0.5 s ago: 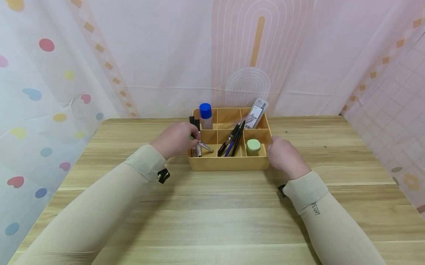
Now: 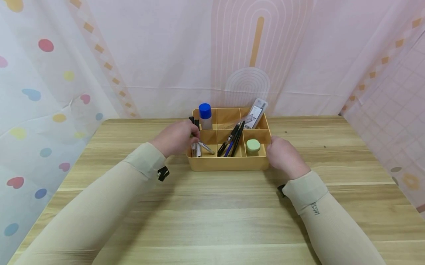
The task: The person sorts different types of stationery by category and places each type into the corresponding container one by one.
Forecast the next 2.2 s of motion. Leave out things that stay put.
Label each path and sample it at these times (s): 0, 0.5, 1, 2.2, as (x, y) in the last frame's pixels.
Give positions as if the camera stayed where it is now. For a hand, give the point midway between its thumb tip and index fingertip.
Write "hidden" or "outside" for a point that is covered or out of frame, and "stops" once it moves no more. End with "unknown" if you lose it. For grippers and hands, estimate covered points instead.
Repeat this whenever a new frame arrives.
green and white pen: (203, 145) (204, 146) (205, 144) (207, 138)
left hand: (189, 142) (191, 136) (195, 130) (195, 125)

